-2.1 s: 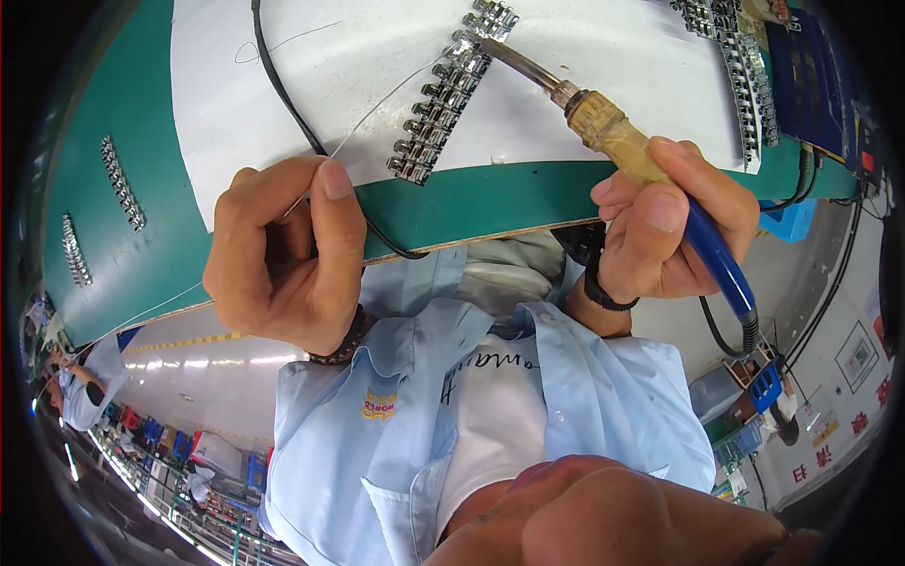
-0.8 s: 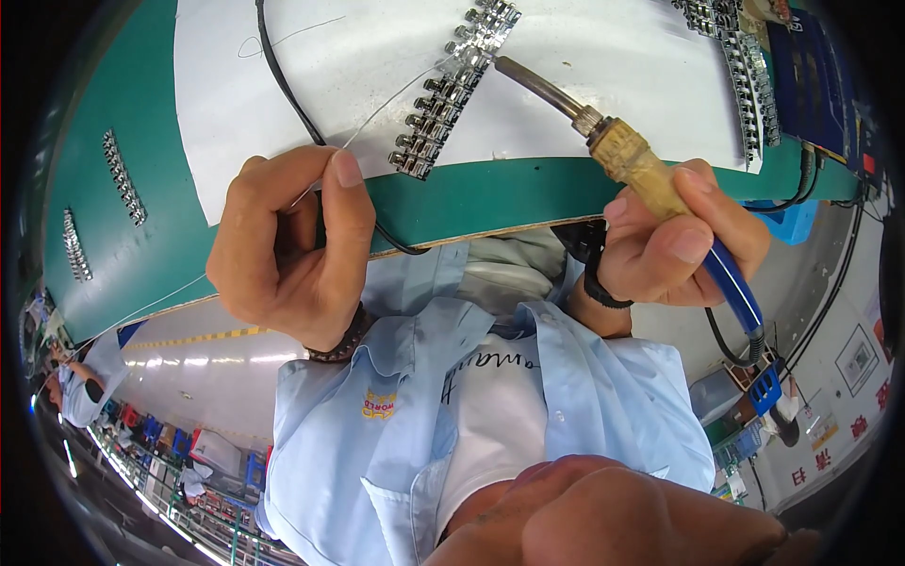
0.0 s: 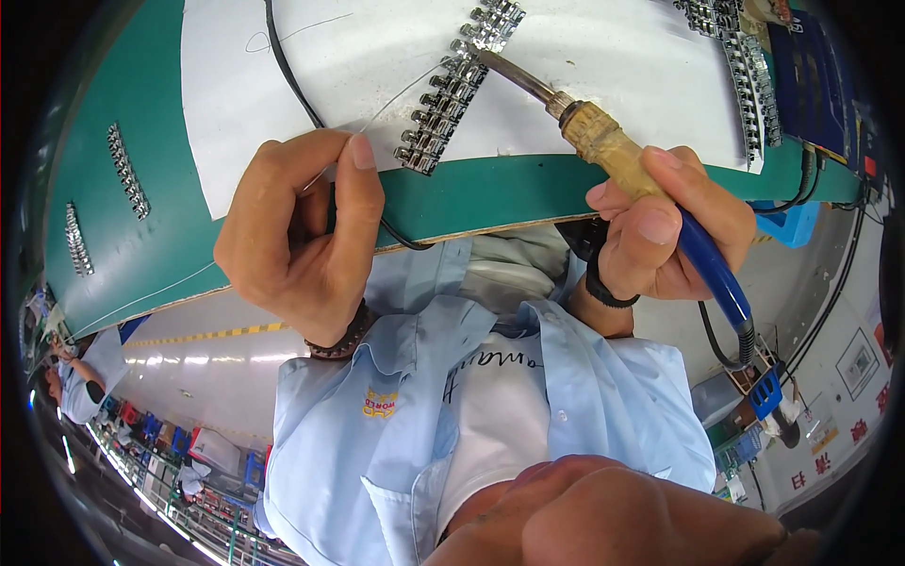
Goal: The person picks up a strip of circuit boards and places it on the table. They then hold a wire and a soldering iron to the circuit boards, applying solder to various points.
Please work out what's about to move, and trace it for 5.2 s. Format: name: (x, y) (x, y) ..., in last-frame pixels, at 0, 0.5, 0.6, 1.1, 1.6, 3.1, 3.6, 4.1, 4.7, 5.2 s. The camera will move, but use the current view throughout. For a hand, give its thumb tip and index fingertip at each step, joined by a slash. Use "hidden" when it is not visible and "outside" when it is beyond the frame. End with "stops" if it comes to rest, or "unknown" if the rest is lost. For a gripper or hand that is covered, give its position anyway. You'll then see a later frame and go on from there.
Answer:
soldering iron with blue and yellow handle: (632, 170) (650, 173) (643, 170) (630, 167) (645, 166) (610, 181) (628, 188) (613, 177) (648, 203) (603, 195)
thin solder wire: (351, 141) (347, 144) (347, 141) (352, 136) (350, 138) (360, 137) (358, 144) (369, 132) (340, 160) (346, 162)
left hand: (358, 142)/(342, 154) (354, 142)/(337, 154) (357, 141)/(341, 152) (364, 137)/(349, 147) (357, 140)/(343, 150) (367, 138)/(349, 146) (367, 144)/(351, 153) (371, 138)/(360, 143) (355, 141)/(332, 160) (365, 147)/(343, 163)
right hand: (620, 205)/(658, 148) (670, 232)/(695, 161) (656, 219)/(680, 152) (640, 205)/(665, 148) (678, 212)/(692, 154) (604, 239)/(634, 161) (639, 262)/(663, 169) (617, 229)/(641, 156) (680, 269)/(695, 177) (615, 260)/(636, 177)

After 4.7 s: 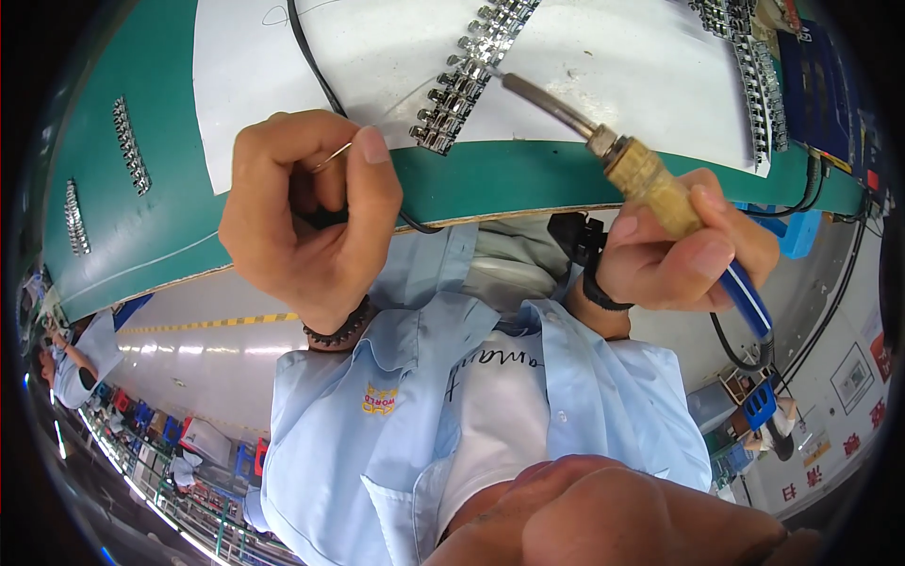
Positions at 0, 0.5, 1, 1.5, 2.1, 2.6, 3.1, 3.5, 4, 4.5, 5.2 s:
soldering iron with blue and yellow handle: (667, 201) (624, 191) (618, 182) (633, 187) (622, 179) (636, 209) (610, 197) (648, 202) (616, 192) (643, 199) (671, 159)
thin solder wire: (353, 141) (359, 145) (371, 135) (367, 140) (378, 131) (373, 135) (380, 132) (372, 136) (383, 134) (360, 127) (334, 55)
left hand: (370, 124)/(345, 141) (380, 130)/(356, 144) (383, 125)/(365, 136) (381, 124)/(362, 140) (391, 119)/(375, 133) (387, 129)/(369, 141) (388, 129)/(375, 139) (384, 131)/(370, 138) (393, 122)/(378, 127) (378, 120)/(360, 125) (408, 83)/(399, 88)
right hand: (698, 268)/(713, 178) (634, 256)/(656, 174) (621, 236)/(640, 163) (670, 236)/(678, 174) (669, 217)/(668, 157) (673, 262)/(675, 188) (615, 256)/(628, 180) (687, 250)/(689, 177) (656, 232)/(652, 169) (673, 237)/(677, 172) (724, 204)/(705, 144)

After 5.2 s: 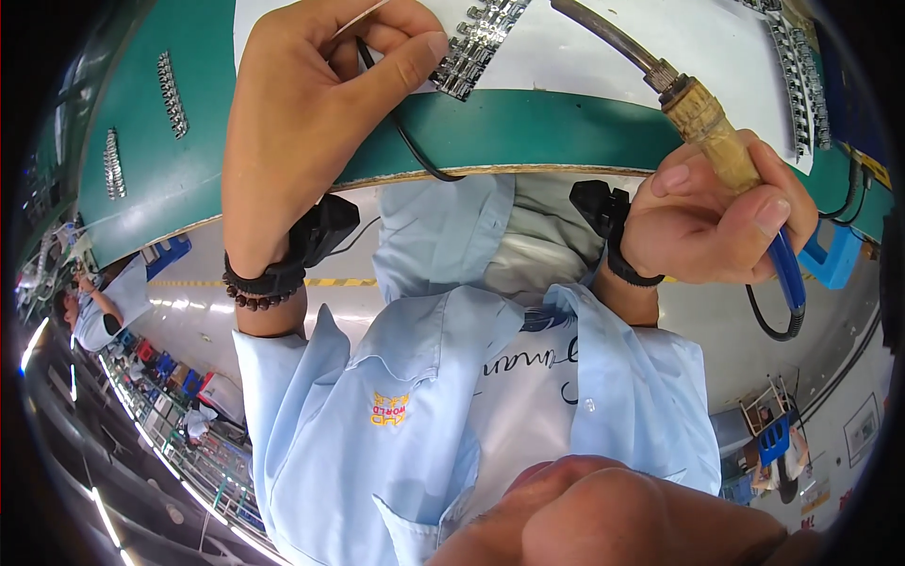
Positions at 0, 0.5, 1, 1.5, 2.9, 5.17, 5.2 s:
soldering iron with blue and yellow handle: (725, 151) (725, 165) (744, 184) (750, 171) (743, 169) (651, 171) (651, 172)
thin solder wire: (365, 14) (139, 168) (87, 235) (83, 274) (391, 36) (430, 47) (436, 49)
strip of small circuit boards: (491, 23) (496, 30) (501, 36) (497, 33) (526, 1) stops
left hand: (443, 45)/(434, 50) (458, 46)/(438, 54) (463, 53)/(440, 56) (477, 80)/(464, 76) (453, 63)/(430, 72) (416, 59)/(401, 60) (420, 60)/(406, 61)
right hand: (779, 209)/(762, 140) (771, 219)/(762, 155) (792, 251)/(781, 169) (795, 240)/(784, 162) (787, 226)/(778, 160) (644, 273)/(711, 162) (641, 272)/(708, 162)

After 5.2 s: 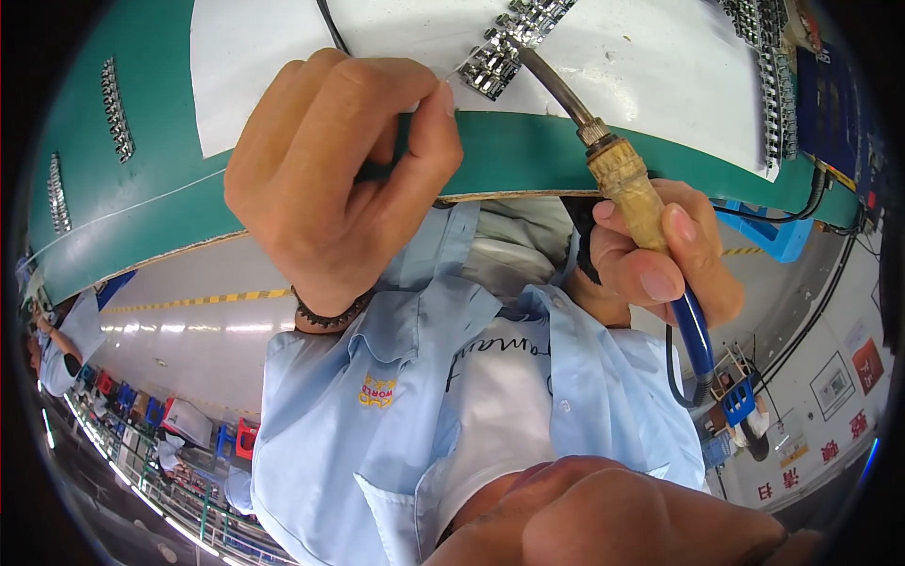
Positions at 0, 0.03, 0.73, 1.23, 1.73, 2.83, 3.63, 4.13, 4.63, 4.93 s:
soldering iron with blue and yellow handle: (639, 212) (639, 213) (633, 207) (669, 223) (658, 208) (662, 227) (638, 217) (664, 221) (656, 217) (699, 229)
thin solder wire: (444, 79) (450, 81) (456, 67) (373, 95) (417, 97) (414, 101) (439, 83) (434, 89) (457, 85) (396, 92)
left hand: (425, 88)/(416, 92) (429, 90)/(422, 94) (437, 78)/(430, 82) (397, 79)/(379, 78) (428, 87)/(412, 92) (430, 89)/(409, 95) (433, 85)/(420, 94) (432, 87)/(421, 92) (439, 86)/(430, 90) (431, 79)/(413, 78)
right hand: (632, 293)/(686, 206) (630, 293)/(683, 205) (626, 304)/(682, 210) (662, 319)/(701, 226) (657, 309)/(692, 202) (698, 302)/(710, 224) (660, 308)/(683, 192) (673, 326)/(689, 215) (683, 293)/(691, 197) (716, 316)/(739, 216)

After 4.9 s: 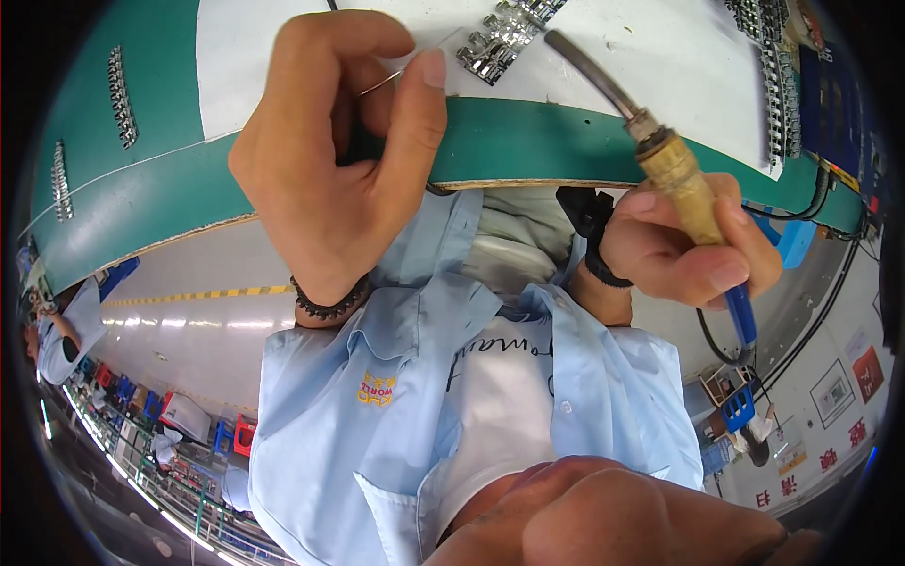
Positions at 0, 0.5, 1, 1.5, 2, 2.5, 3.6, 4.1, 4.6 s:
soldering iron with blue and yellow handle: (690, 205) (660, 223) (632, 230) (636, 209) (655, 213) (656, 217) (730, 204) (778, 181) (754, 175)
thin solder wire: (400, 72) (430, 77) (430, 76) (422, 41) (366, 34) (424, 43) (352, 3) (375, 52) (142, 169)
strip of small circuit boards: (525, 16) (525, 16) (525, 16) (525, 16) (525, 16) (525, 16) (525, 16) outside (141, 57)
left hand: (433, 63)/(416, 59) (449, 71)/(437, 70) (454, 81)/(452, 73) (459, 41)/(457, 34) (437, 25)/(415, 23) (464, 44)/(454, 37) (455, 22)/outside (449, 53)/(421, 7) (159, 123)/(134, 136)
right hand: (711, 291)/(731, 193) (684, 326)/(707, 223) (648, 342)/(685, 240) (641, 320)/(690, 216) (655, 338)/(702, 230) (672, 333)/(707, 227) (756, 321)/(771, 218) (809, 257)/(807, 182) (780, 243)/(778, 182)

